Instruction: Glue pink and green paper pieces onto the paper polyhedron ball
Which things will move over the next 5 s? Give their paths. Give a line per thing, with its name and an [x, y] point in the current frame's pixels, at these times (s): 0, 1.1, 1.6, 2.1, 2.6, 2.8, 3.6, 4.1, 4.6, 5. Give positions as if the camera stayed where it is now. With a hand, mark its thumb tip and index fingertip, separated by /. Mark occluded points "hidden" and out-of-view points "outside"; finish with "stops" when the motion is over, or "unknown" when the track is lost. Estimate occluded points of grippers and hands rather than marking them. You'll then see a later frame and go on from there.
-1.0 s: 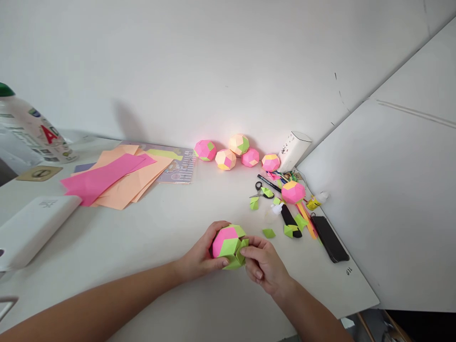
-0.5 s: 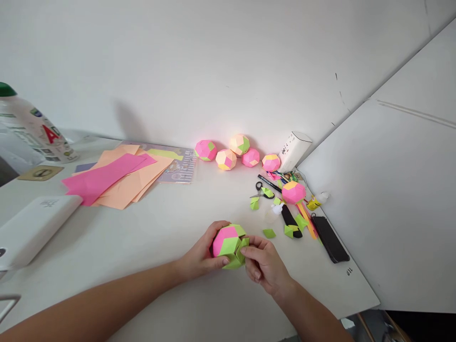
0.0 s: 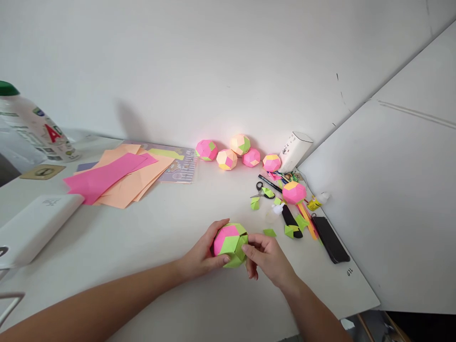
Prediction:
left hand: [228, 256]/[230, 221] [230, 275]/[240, 240] [233, 276]/[242, 242] [233, 276]/[241, 241] [232, 262]/[235, 226] [231, 261]/[235, 227] [230, 267]/[235, 227] [231, 263]/[233, 224] [231, 269]/[232, 225] [232, 270]/[231, 225]
right hand: [242, 244]/[240, 251] [239, 246]/[243, 254] [239, 241]/[244, 250] [240, 240]/[243, 250] [241, 244]/[241, 250] [240, 245]/[243, 253] [235, 254]/[242, 259] [236, 256]/[240, 256] [237, 256]/[241, 256] [238, 260]/[251, 262]

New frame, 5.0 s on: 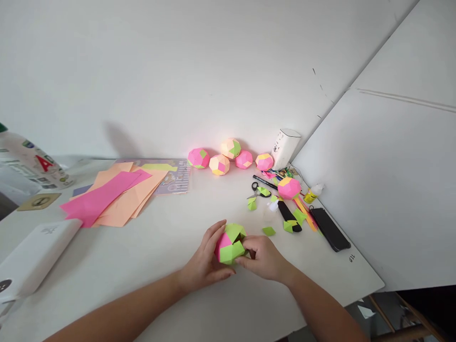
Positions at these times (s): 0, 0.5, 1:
left hand: [234, 271]/[227, 227] [234, 269]/[228, 229] [229, 254]/[223, 222]
right hand: [238, 260]/[251, 261] [238, 250]/[243, 258] [237, 247]/[236, 236]

